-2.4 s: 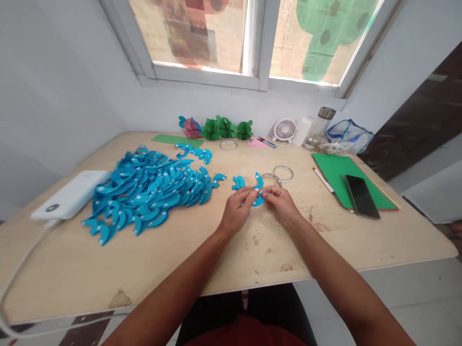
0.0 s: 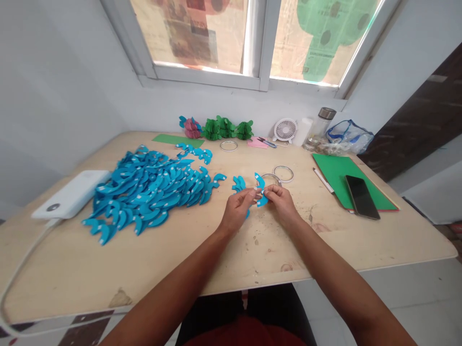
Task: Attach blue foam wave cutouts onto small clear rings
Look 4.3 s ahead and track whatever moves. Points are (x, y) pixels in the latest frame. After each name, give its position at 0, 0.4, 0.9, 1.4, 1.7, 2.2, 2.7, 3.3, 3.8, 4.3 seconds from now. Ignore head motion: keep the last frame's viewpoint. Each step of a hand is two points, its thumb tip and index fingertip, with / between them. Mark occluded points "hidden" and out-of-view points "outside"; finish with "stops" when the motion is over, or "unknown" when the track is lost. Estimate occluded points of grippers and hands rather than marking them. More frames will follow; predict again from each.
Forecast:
blue foam wave cutouts on small clear ring: (261, 190) (261, 190) (261, 191) (261, 191) (259, 188) (261, 184) (259, 186) (261, 185) (250, 179) hidden
left hand: (257, 191)/(263, 192) (256, 190)/(263, 192) (256, 190)/(262, 192) (256, 190)/(262, 192) (252, 188)/(259, 190) (249, 186)/(256, 189) (253, 187)/(259, 185) (248, 185)/(254, 185) (241, 186)/(244, 185) (230, 183)/(234, 184)
right hand: (264, 192)/(264, 195) (264, 191)/(264, 196) (266, 190)/(264, 196) (267, 188)/(268, 198) (264, 189)/(265, 198) (265, 189)/(266, 196) (261, 193)/(264, 199) (263, 191)/(265, 197) (253, 186)/(257, 191) (199, 165)/(198, 172)

